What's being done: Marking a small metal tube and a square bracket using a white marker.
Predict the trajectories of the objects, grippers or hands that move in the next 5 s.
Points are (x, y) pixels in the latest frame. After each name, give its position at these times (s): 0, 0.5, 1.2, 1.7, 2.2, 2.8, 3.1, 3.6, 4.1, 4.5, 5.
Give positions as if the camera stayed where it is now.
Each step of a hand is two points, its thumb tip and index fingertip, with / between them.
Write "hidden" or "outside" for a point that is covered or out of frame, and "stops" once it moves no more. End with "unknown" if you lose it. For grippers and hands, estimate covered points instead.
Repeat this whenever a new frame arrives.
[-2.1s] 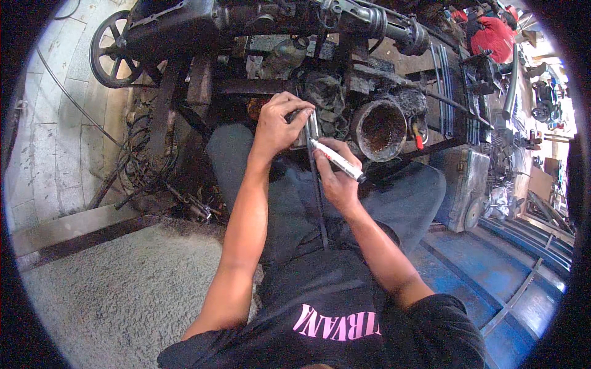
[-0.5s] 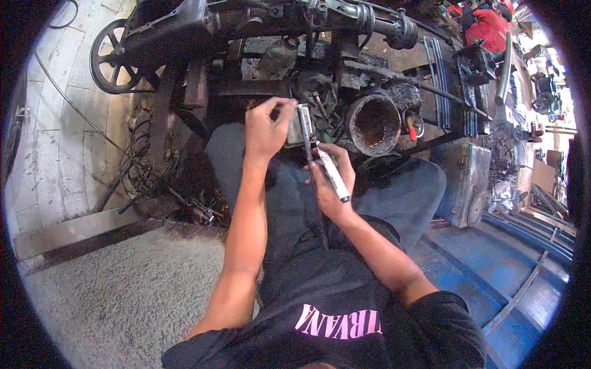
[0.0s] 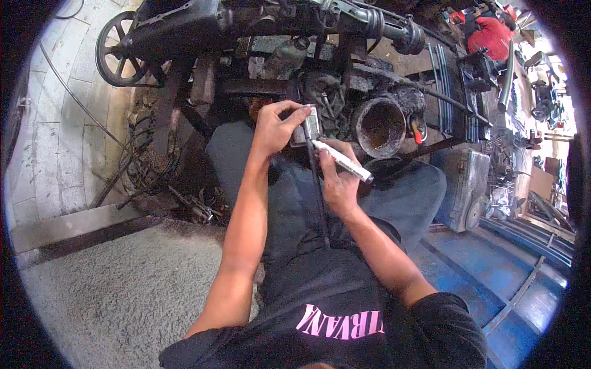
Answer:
left hand: (307, 111)/(306, 110) (306, 110)/(307, 110) (302, 110)/(308, 111) (301, 110)/(310, 110) (300, 108)/(305, 102) (297, 108)/(300, 103) (298, 107)/(301, 105) (300, 108)/(299, 107) (297, 109)/(298, 108) (296, 110)/(298, 107) (293, 110)/(297, 101)

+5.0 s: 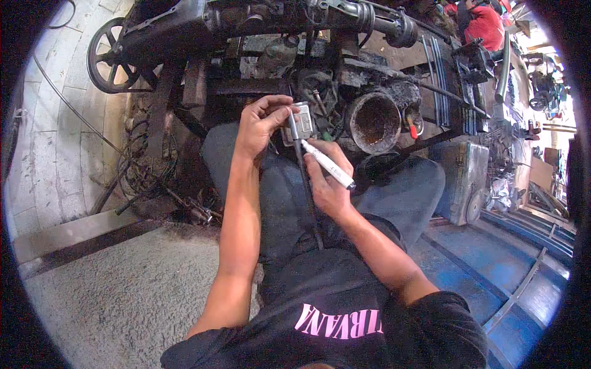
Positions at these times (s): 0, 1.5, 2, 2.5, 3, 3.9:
white marker: (328, 164) (385, 195) (360, 183) (329, 174) (322, 180) (324, 181)
thin metal tube: (307, 180) (327, 188) (308, 174) stops
left hand: (285, 109)/(289, 100) (322, 154)/(340, 175) (309, 145)/(307, 160) (298, 134)/(289, 139) (309, 92)/(302, 89) (287, 109)/(286, 103)
right hand: (308, 157)/(310, 144) (344, 184)/(364, 158) (340, 172)/(342, 154) (315, 172)/(322, 149) (309, 174)/(315, 154) (310, 175)/(314, 156)

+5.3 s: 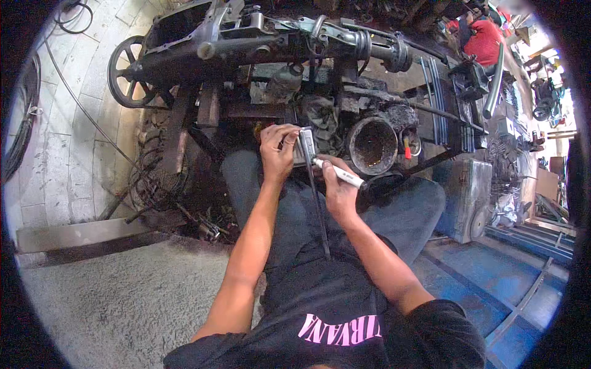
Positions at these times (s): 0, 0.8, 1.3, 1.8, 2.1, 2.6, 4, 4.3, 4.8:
white marker: (339, 173) (331, 172) (335, 172) (339, 173) (337, 178) (332, 180) (333, 184) stops
right hand: (323, 165)/(321, 156) (313, 167)/(315, 159) (318, 165)/(318, 158) (324, 167)/(325, 159) (322, 172)/(324, 164) (316, 173)/(321, 164) (317, 176)/(322, 166) stops

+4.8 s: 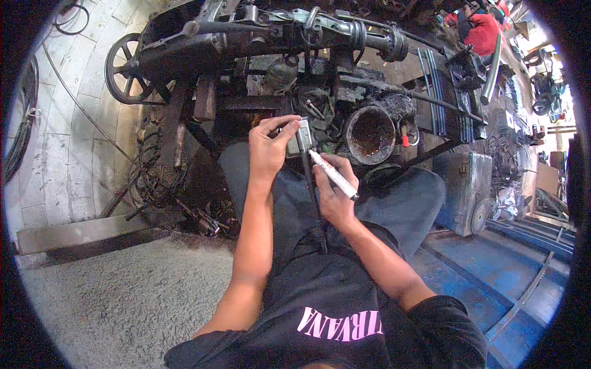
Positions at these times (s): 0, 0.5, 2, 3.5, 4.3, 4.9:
white marker: (334, 175) (333, 176) (325, 184) (337, 179) (451, 197) (465, 214)
thin metal tube: (312, 188) (311, 189) (307, 191) (305, 191) (443, 172) (447, 183)
left hand: (296, 124)/(296, 119) (293, 124)/(298, 119) (290, 125)/(293, 121) (290, 125)/(288, 118) (423, 193)/(423, 169) (451, 181)/(447, 180)
right hand: (316, 167)/(322, 157) (316, 168)/(321, 158) (308, 176)/(314, 163) (318, 174)/(320, 161) (442, 182)/(455, 169) (466, 201)/(469, 194)

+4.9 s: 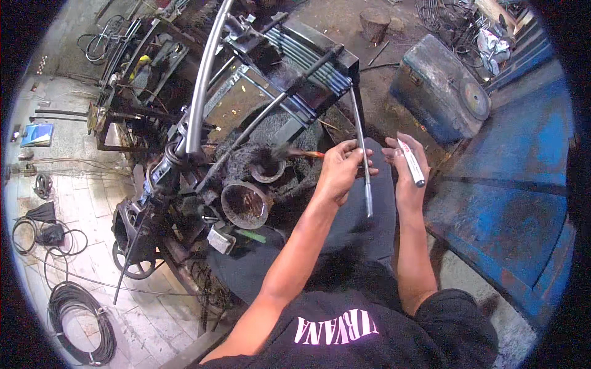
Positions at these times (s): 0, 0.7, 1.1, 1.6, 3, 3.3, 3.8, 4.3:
white marker: (411, 161) (403, 174) (400, 159) (380, 133) (358, 95) (376, 103) (332, 146) (323, 141)
thin metal tube: (363, 152) (354, 141) (356, 112) (348, 92) (317, 62) (317, 62) hidden hidden
left hand: (363, 148)/(365, 145) (356, 139)/(357, 133) (348, 103)/(346, 96) (342, 92)/(333, 85) (337, 98)/(324, 84) (340, 110)/(335, 98) (314, 163)/(316, 161) (294, 185)/(305, 183)
right hand: (397, 150)/(398, 135) (390, 166)/(390, 150) (383, 151)/(390, 136) (376, 121)/(377, 110) (347, 85)/(356, 75) (363, 92)/(369, 85) (328, 145)/(332, 139) (297, 152)/(300, 150)

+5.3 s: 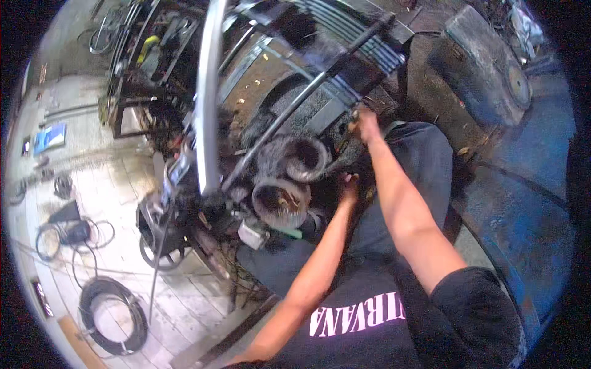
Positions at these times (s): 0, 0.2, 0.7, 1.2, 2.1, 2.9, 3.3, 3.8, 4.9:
white marker: (356, 115) (404, 134) (402, 160) (365, 140) (337, 212) (367, 116) (368, 119) (422, 166) (350, 252)
red-handled paintbrush: (352, 125) (387, 151) (338, 194) (304, 158) (296, 169) (296, 169) (296, 169) (296, 169) hidden
thin metal tube: hidden hidden hidden hidden hidden (333, 75) (333, 76) (364, 151) (275, 236)
left hand: (364, 179)/(359, 173) (375, 193)/(366, 188) (310, 205)/(303, 188) (285, 162)/(284, 158) (253, 203)/(249, 199) (258, 201)/(254, 195) (258, 200)/(254, 195) (250, 204)/(246, 197) (244, 218)/(232, 209)
right hand: (364, 120)/(368, 114) (394, 145)/(396, 126) (369, 174)/(373, 143) (349, 143)/(347, 128) (324, 195)/(316, 189) (371, 113)/(362, 98) (374, 116)/(364, 103) (405, 159)/(405, 155) (337, 254)/(335, 249)

